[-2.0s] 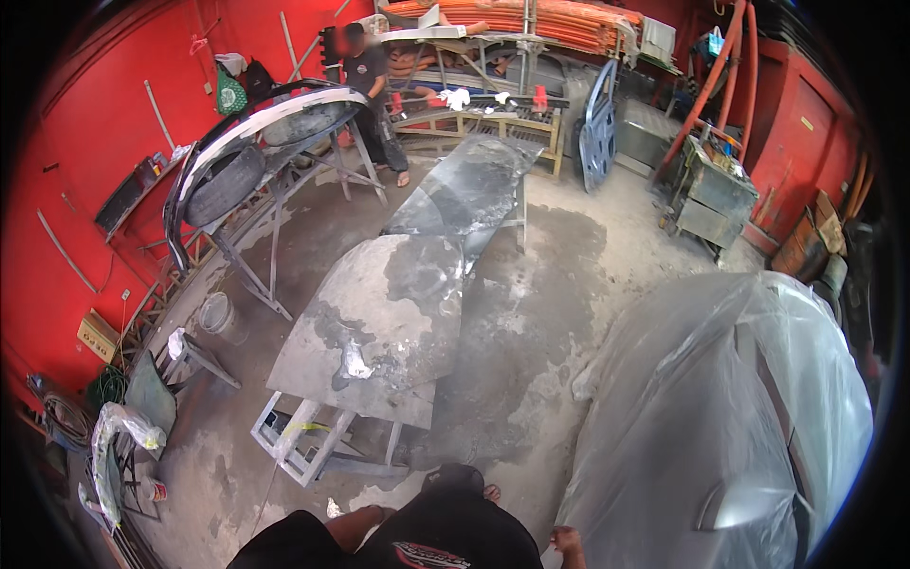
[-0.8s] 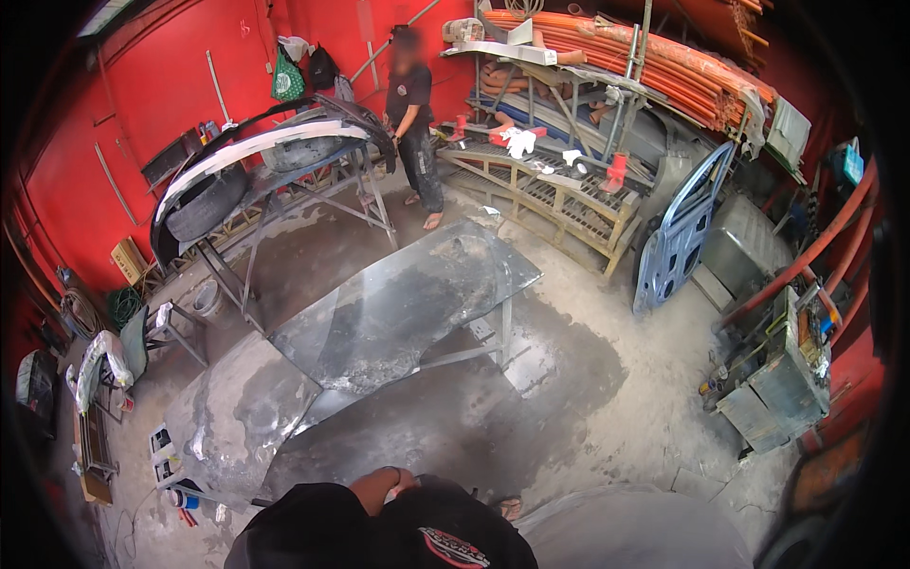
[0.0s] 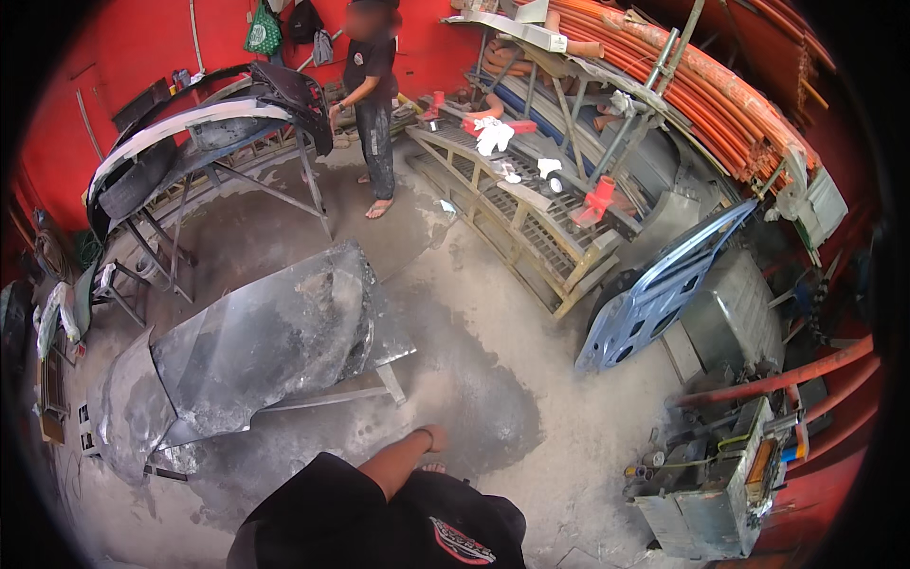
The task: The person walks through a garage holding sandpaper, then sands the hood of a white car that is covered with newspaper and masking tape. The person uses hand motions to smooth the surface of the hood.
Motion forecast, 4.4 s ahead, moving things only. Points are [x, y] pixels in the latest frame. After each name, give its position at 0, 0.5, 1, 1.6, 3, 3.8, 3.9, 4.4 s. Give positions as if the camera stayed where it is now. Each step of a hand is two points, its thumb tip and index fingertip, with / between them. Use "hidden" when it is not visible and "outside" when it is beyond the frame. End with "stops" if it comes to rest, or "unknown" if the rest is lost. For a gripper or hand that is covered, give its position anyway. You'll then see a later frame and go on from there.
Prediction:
metal putty spreader with pink stains: hidden hidden hidden hidden [513, 190] [546, 125] [544, 119] [547, 171]
left hand: [441, 447]/[435, 447] [475, 386]/[467, 388] [454, 453]/[446, 455] [469, 203]/[462, 208] [488, 182]/[485, 186] [484, 164]/[485, 163] [492, 160]/[493, 161] [510, 161]/[510, 163]
right hand: [528, 530]/[524, 533] [593, 447]/[588, 452] [600, 304]/[595, 305] [523, 189]/[520, 192] [523, 190]/[523, 193] [553, 118]/[548, 118] [550, 112]/[544, 110] [544, 164]/[540, 164]

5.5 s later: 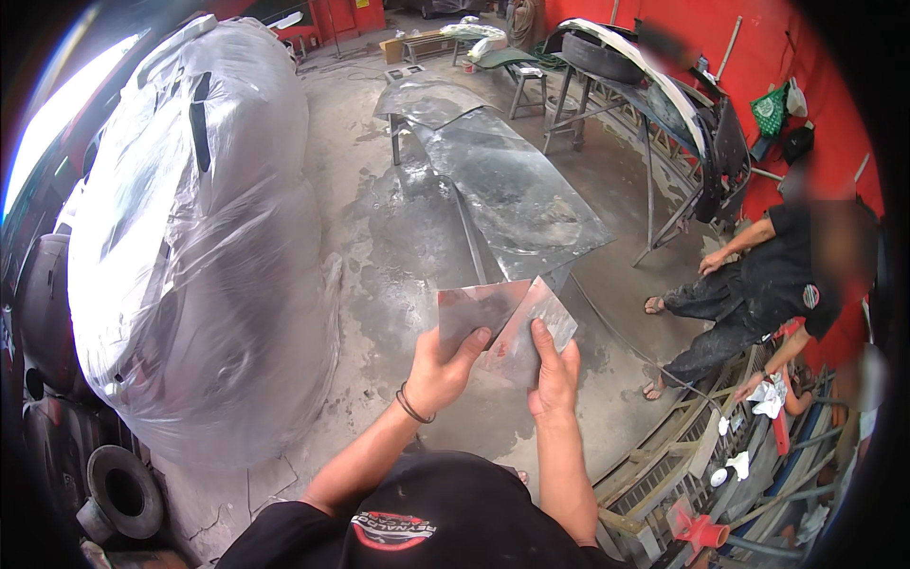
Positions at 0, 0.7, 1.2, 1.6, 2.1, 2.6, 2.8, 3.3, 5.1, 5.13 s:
metal putty spreader: [475, 319] [263, 215] [270, 135] [281, 106] [275, 86] [303, 72] [311, 63] [309, 53] [327, 35] [327, 35]
metal putty spreader with pink stains: [529, 334] [335, 240] [321, 175] [323, 140] [308, 100] [327, 94] [331, 87] [329, 71] [337, 49] [337, 49]
left hand: [482, 336]/[486, 319] [313, 260]/[319, 259] [293, 184]/[303, 187] [310, 139]/[314, 138] [299, 109]/[303, 111] [318, 99]/[320, 103] [321, 91]/[322, 96] [321, 74]/[323, 79] [334, 53]/[338, 58] [334, 53]/[338, 58]
right hand: [537, 324]/[538, 312] [326, 233]/[337, 226] [315, 167]/[323, 168] [320, 134]/[323, 136] [305, 97]/[307, 99] [325, 91]/[326, 93] [329, 85]/[329, 86] [325, 70]/[326, 71] [337, 45]/[337, 50] [337, 43]/[337, 49]

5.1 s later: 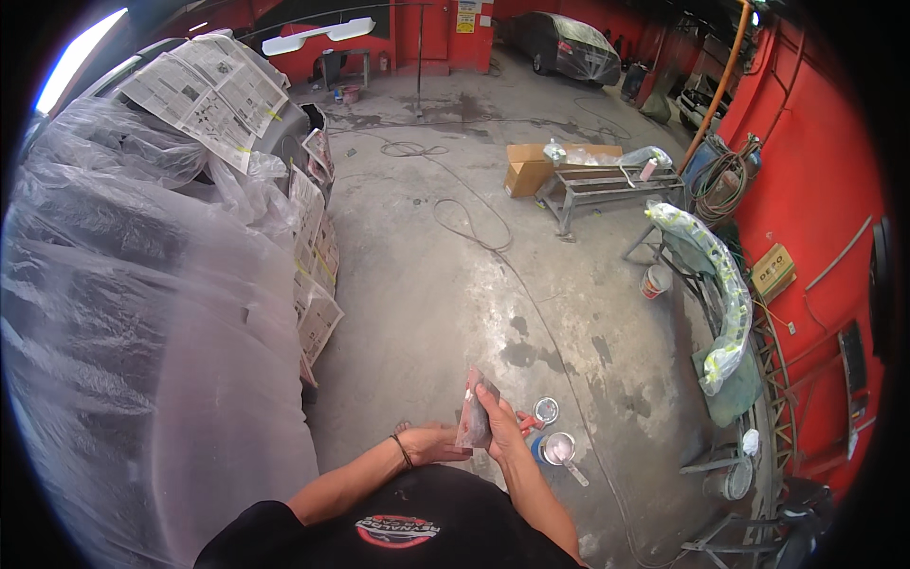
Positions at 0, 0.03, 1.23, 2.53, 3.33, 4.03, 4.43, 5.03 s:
metal putty spreader: [465, 418] [466, 413] [461, 212] [459, 147] [452, 146] [461, 135] [448, 130] [456, 154]
metal putty spreader with pink stains: [478, 408] [477, 405] [476, 189] [478, 124] [478, 139] [487, 145] [470, 122] [470, 139]
left hand: [463, 429]/[474, 433] [462, 423]/[471, 426] [467, 208]/[462, 211] [450, 130]/[457, 147] [450, 145]/[446, 150] [463, 137]/[463, 138] [456, 128]/[456, 126] [464, 151]/[465, 160]
right hand: [483, 386]/[471, 385] [486, 376]/[472, 377] [482, 176]/[478, 177] [488, 131]/[477, 123] [482, 132]/[482, 136] [487, 140]/[490, 141] [463, 121]/[467, 119] [463, 138]/[471, 135]

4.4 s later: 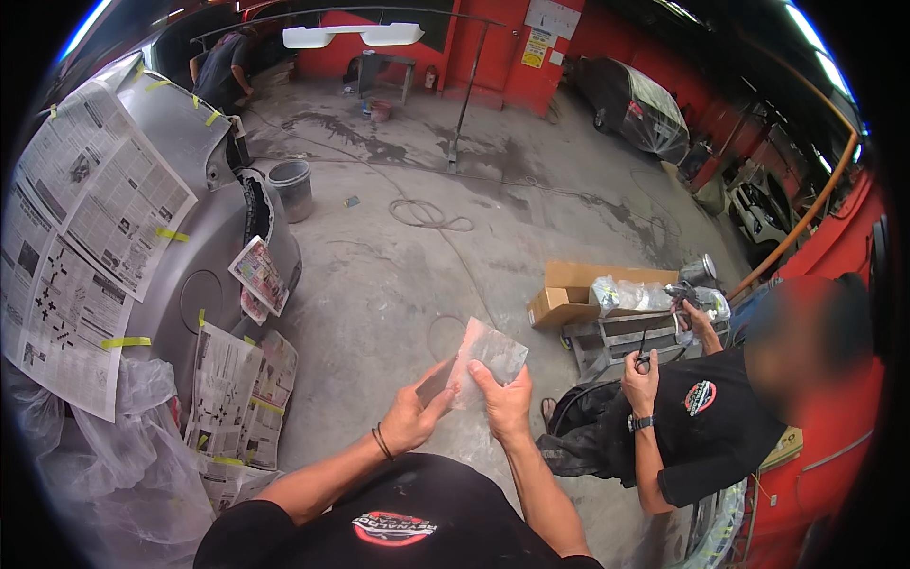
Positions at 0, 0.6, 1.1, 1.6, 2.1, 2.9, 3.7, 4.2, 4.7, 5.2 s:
metal putty spreader: [438, 383] [444, 421] [447, 484] [455, 552] [440, 517] [438, 530] [452, 491] [448, 472] [437, 386] [376, 253]
metal putty spreader with pink stains: [488, 366] [476, 412] [470, 497] outside [473, 551] [500, 534] [467, 530] [480, 495] [479, 388] [426, 286]
left hand: [453, 391]/[457, 369] [456, 435]/[458, 428] [440, 491]/[452, 475] [446, 558]/[459, 552] [434, 534]/[439, 529] [463, 534]/[474, 522] [451, 494]/[464, 482] [431, 430]/[475, 476] [431, 378]/[442, 391] [370, 252]/[387, 253]
right hand: [475, 366]/[485, 348] [463, 410]/[480, 394] [479, 496]/[477, 479] outside [473, 544]/[490, 543] [495, 530]/[519, 530] [478, 533]/[486, 523] [479, 495]/[500, 491] [463, 402]/[469, 392] [433, 286]/[425, 284]

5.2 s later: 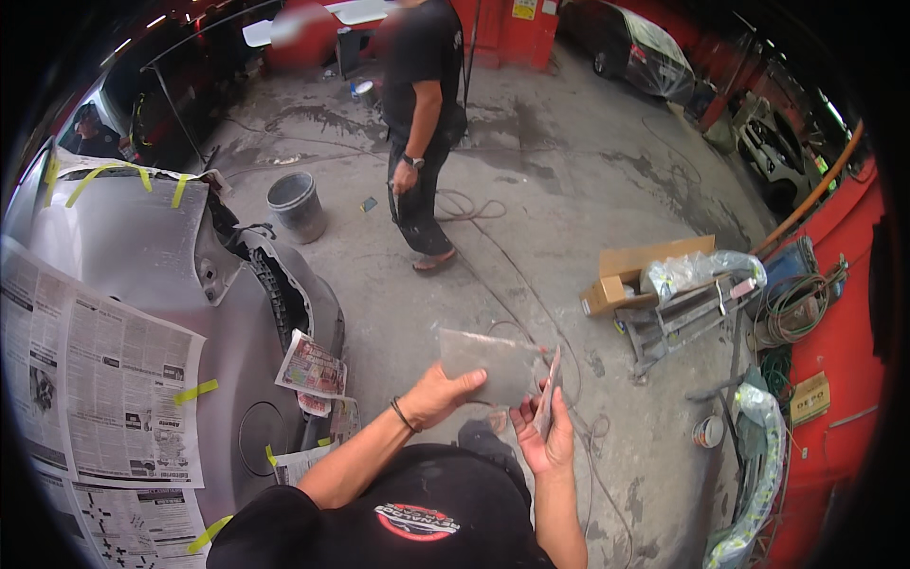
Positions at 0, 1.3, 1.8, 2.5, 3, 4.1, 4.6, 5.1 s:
metal putty spreader: [485, 368] [427, 175] [430, 155] [431, 140] [444, 160] [426, 148] [415, 151] [367, 162]
metal putty spreader with pink stains: [549, 393] [473, 145] [456, 115] [453, 110] [442, 120] [456, 159] [442, 162] [437, 146]
left hand: [483, 375]/[494, 359] [431, 174]/[433, 176] [423, 143]/[429, 153] [421, 125]/[430, 136] [429, 141]/[436, 160] [421, 153]/[423, 152] [411, 155]/[411, 158] [363, 169]/[364, 163]
right hand: [559, 393]/[546, 387] [476, 141]/[487, 141] [466, 110]/[473, 103] [469, 119]/[453, 107] [461, 127]/[441, 121] [463, 160]/[459, 171] [443, 159]/[449, 169] [444, 133]/[439, 136]

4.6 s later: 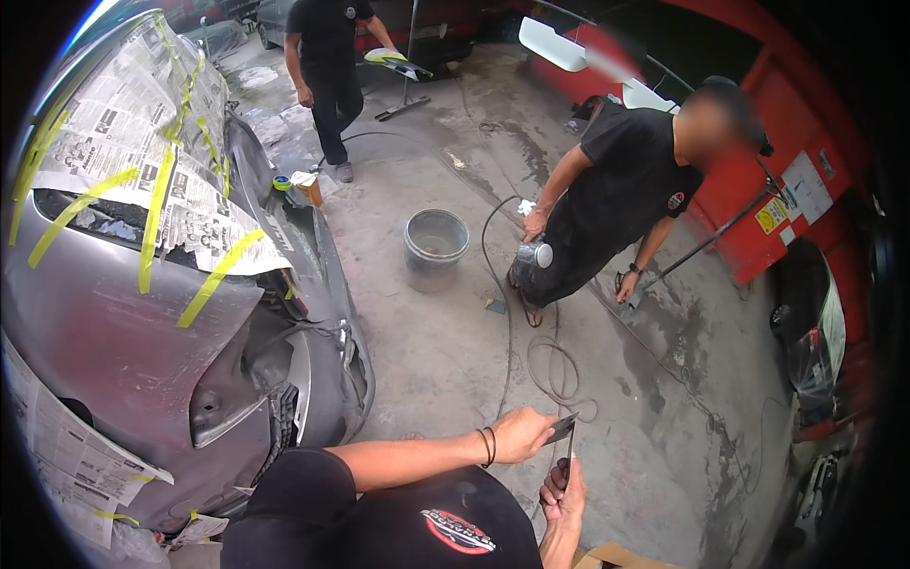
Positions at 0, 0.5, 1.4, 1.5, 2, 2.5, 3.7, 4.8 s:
metal putty spreader: [560, 428] [507, 389] [462, 306] [461, 305] [468, 310] [454, 296] [508, 218] [511, 201]
metal putty spreader with pink stains: [570, 455] [581, 455] [540, 376] [528, 370] [549, 295] [614, 333] [599, 175] [738, 273]
left hand: [551, 431]/[549, 428] [494, 395]/[504, 385] [430, 319]/[448, 303] [429, 321]/[447, 302] [437, 325]/[454, 307] [438, 307]/[442, 292] [496, 218]/[501, 215] [504, 195]/[502, 196]
right hand: [575, 454]/[567, 470] [601, 455]/[597, 439] [555, 406]/[540, 383] [545, 399]/[531, 376] [568, 318]/[565, 301] [616, 327]/[621, 329] [609, 169]/[610, 170] [745, 277]/[745, 279]

